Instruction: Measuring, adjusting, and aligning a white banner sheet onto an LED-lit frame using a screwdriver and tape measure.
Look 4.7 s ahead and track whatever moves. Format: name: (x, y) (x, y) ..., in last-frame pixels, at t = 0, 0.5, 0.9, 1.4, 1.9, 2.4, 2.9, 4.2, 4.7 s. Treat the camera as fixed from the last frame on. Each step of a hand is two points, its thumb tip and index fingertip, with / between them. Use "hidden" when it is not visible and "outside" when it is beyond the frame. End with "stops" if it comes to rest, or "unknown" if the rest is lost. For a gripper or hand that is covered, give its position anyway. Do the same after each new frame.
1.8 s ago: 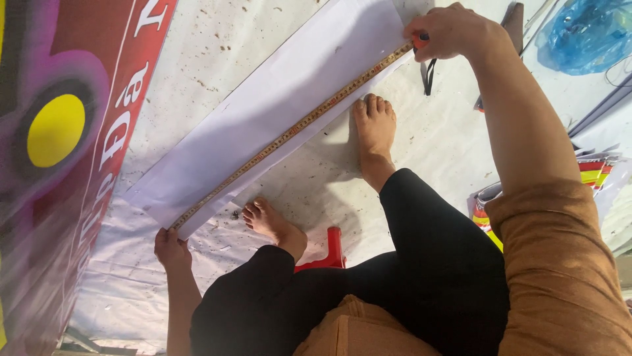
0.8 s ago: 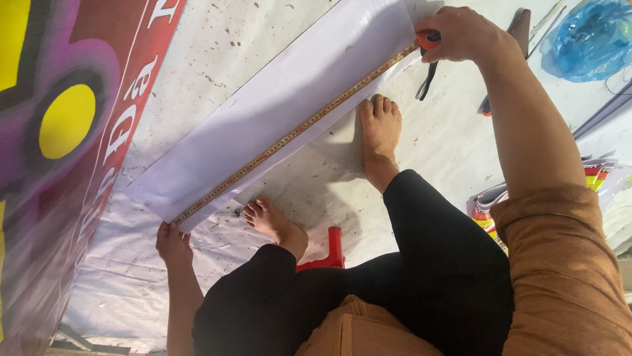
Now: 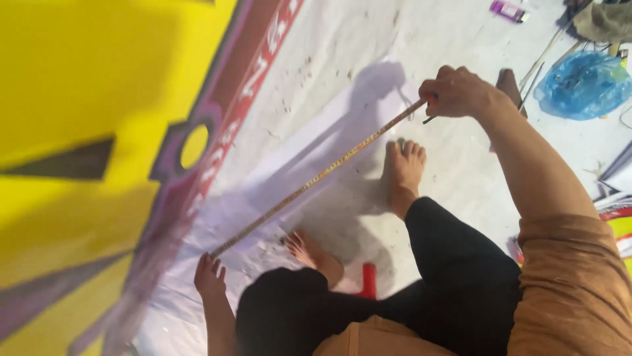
orange tape measure: (433, 98) (442, 102) (560, 106) hidden outside outside outside outside outside
left hand: (207, 259)/(204, 253) (204, 261)/(205, 258) (215, 294)/(215, 282) outside outside outside outside outside outside
right hand: (434, 108)/(429, 100) (447, 106)/(444, 101) (563, 132)/(569, 116) unknown

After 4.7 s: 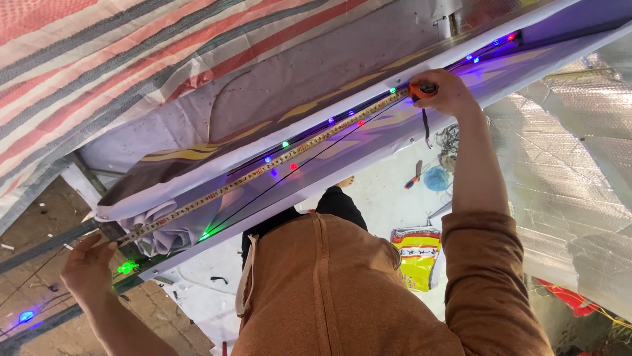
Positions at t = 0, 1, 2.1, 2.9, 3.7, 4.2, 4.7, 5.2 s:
orange tape measure: (423, 90) (425, 80) (428, 125) (424, 131) (434, 121) (430, 121) (423, 149) (382, 202)
left hand: (111, 247)/(96, 238) (124, 241)/(107, 231) (147, 270)/(119, 269) (127, 265)/(104, 262) (127, 268)/(102, 264) (126, 269)/(115, 270) (136, 270)/(126, 269) (141, 270)/(141, 265)
right hand: (419, 110)/(413, 83) (433, 95)/(424, 70) (443, 134)/(432, 111) (419, 144)/(414, 127) (427, 132)/(422, 114) (425, 132)/(418, 114) (423, 164)/(412, 141) (393, 215)/(381, 198)

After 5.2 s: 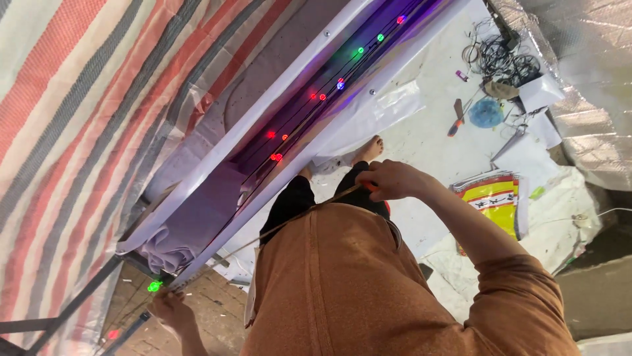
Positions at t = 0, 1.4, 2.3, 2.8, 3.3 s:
orange tape measure: (369, 184) outside outside outside outside
left hand: (168, 293)/(167, 289) (361, 119)/(359, 116) (293, 156)/(289, 148) (284, 158)/(277, 150) (283, 166)/(279, 164)
right hand: (375, 196)/(360, 181) outside outside outside outside

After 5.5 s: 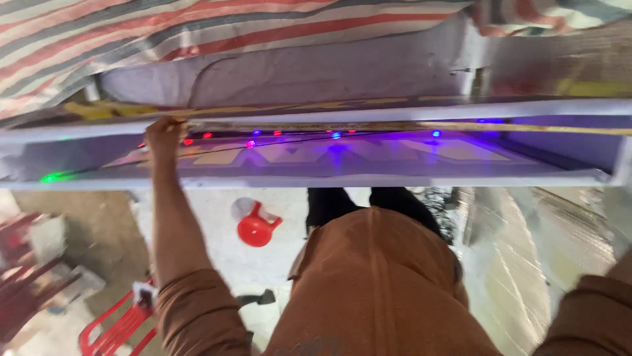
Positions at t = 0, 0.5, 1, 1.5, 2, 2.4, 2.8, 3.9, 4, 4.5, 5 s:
orange tape measure: (513, 128) outside outside outside outside outside (576, 235) (352, 286) (354, 278) (383, 235) (383, 183)
left hand: (182, 125)/(178, 120) (166, 115)/(166, 113) (160, 122)/(160, 114) (159, 121)/(159, 117) (148, 131)/(148, 124) (125, 175)/(121, 173) unknown
right hand: (596, 121)/(610, 104) outside outside outside outside outside (556, 245)/(554, 221) (339, 293)/(349, 261) (341, 289)/(350, 257) (367, 238)/(373, 223) (373, 185)/(378, 184)

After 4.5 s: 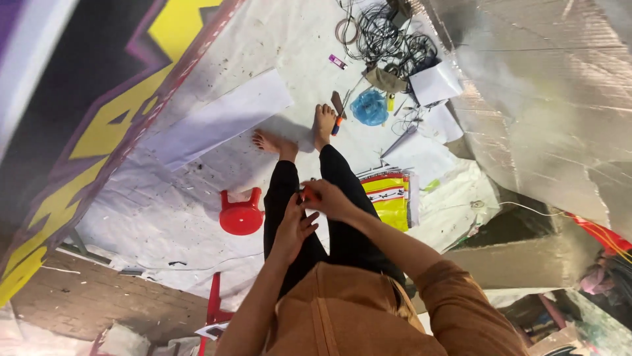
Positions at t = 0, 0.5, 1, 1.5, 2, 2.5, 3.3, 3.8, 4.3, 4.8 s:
orange tape measure: (309, 196) (318, 89) (323, 69) (323, 69) (323, 69) (323, 69) (323, 69) (323, 69) hidden hidden
white banner sheet: (434, 83) (434, 83) (434, 83) (434, 83) (414, 93) (439, 102) (305, 101) (215, 180) (153, 225) (128, 120)
left hand: (296, 203)/(301, 194) (284, 186)/(276, 181) (274, 181)/(269, 176) (268, 183)/(264, 175) (265, 186)/(261, 180) (271, 168)/(267, 164) (217, 130)/(216, 113) (188, 218)/(176, 213) (123, 302)/(110, 299) (115, 222)/(116, 221)
right hand: (304, 205)/(300, 181) (312, 99)/(317, 91) (383, 122)/(384, 118) (389, 115)/(387, 118) (397, 119)/(397, 118) (436, 124)/(458, 121) (406, 123)/(393, 102) (268, 136)/(259, 135) (239, 129)/(236, 120) (158, 19)/(163, 7)

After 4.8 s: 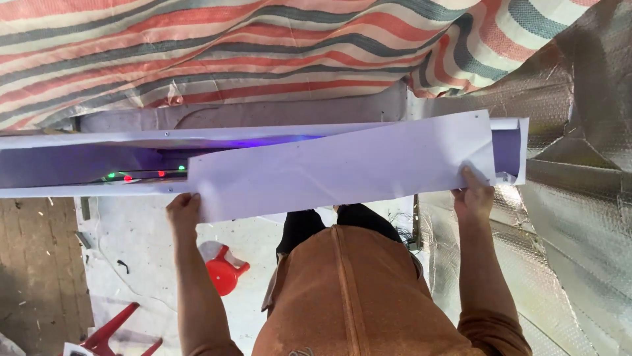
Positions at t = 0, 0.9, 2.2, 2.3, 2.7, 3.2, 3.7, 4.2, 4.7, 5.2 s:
white banner sheet: (341, 166) (326, 165) (339, 178) (338, 181) (332, 170) (303, 174) (289, 172) (262, 186) (166, 186) (196, 169)
left hand: (198, 197)/(195, 196) (189, 176)/(183, 172) (195, 183)/(183, 169) (191, 184)/(175, 167) (181, 179)/(171, 166) (166, 176)/(161, 164) (148, 184)/(145, 174) (80, 211)/(78, 203) outside outside
right hand: (470, 170)/(472, 167) (470, 184)/(476, 183) (480, 167)/(480, 165) (474, 169)/(480, 163) (470, 154)/(484, 136) (465, 169)/(477, 155) (441, 164)/(448, 153) (412, 171)/(415, 161) (330, 169)/(333, 160) (340, 173)/(344, 163)

